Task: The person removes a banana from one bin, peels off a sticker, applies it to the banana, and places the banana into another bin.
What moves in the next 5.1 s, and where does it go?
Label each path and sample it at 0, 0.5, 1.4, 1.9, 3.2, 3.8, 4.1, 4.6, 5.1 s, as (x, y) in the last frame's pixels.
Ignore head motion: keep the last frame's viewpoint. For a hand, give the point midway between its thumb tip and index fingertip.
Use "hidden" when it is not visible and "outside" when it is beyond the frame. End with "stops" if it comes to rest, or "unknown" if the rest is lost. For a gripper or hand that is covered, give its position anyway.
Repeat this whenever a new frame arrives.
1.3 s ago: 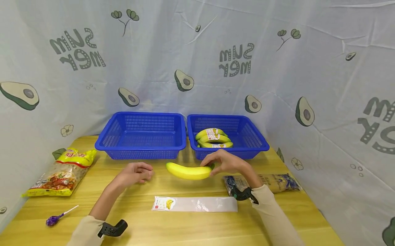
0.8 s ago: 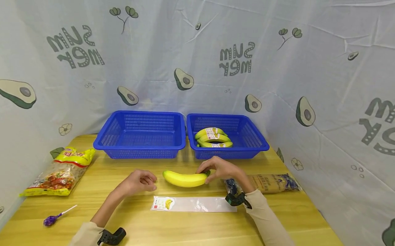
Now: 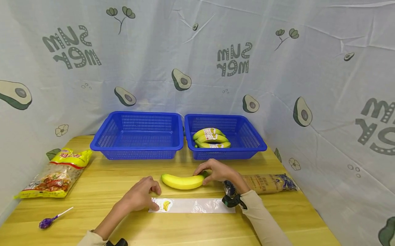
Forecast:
white banana label sticker: (162, 205) (162, 205) (170, 206) (175, 199) (182, 196) (184, 196) (187, 191) (191, 189) (189, 187)
glossy white sticker backing strip: (193, 205) (193, 205) (197, 204) (203, 196) (209, 197) (212, 193) (212, 193) (203, 212) (203, 212)
left hand: (165, 205) (165, 206) (174, 207) (180, 199) (181, 190) (182, 194) (181, 201) (179, 200) (188, 188)
right hand: (205, 181) (203, 180) (187, 188) (181, 194) (181, 192) (186, 193) (191, 186) (192, 184) (190, 182)

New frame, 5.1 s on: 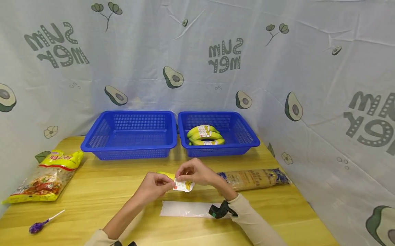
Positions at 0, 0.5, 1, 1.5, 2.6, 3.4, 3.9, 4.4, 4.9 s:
yellow banana: (174, 179) (174, 179) (174, 179) (174, 179) (179, 180) (181, 180) (180, 179) (181, 177) (187, 178)
white banana label sticker: (183, 185) (182, 179) (182, 180) (182, 179) (180, 180) (182, 181) (182, 179) (184, 176) (189, 176)
left hand: (182, 186) (180, 182) (180, 184) (180, 183) (186, 182) (182, 183) (183, 182) (185, 182) (192, 184)
right hand: (184, 181) (191, 174) (191, 175) (191, 175) (189, 181) (191, 181) (195, 172) (200, 165) (200, 166)

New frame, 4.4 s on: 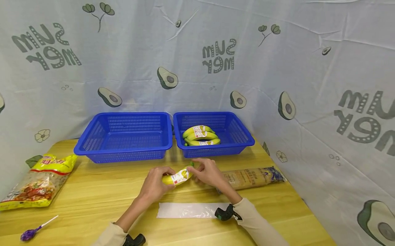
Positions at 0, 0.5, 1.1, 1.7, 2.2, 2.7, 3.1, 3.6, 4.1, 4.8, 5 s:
yellow banana: (177, 178) (183, 179) (193, 185) (209, 187) (222, 176) (227, 154) (226, 132) (224, 125) (224, 128) (223, 134) (222, 135)
white banana label sticker: (180, 177) (185, 176) (196, 177) (210, 178) (223, 169) (229, 148) (228, 127) (226, 120) (225, 124) (225, 132) (224, 133)
left hand: (182, 183) (189, 185) (184, 166) (183, 155) (188, 151) (188, 148) stops
right hand: (196, 165) (196, 166) (202, 167) (211, 167) (223, 158) (230, 137) (231, 118) (230, 113) (229, 118) (230, 128) (229, 130)

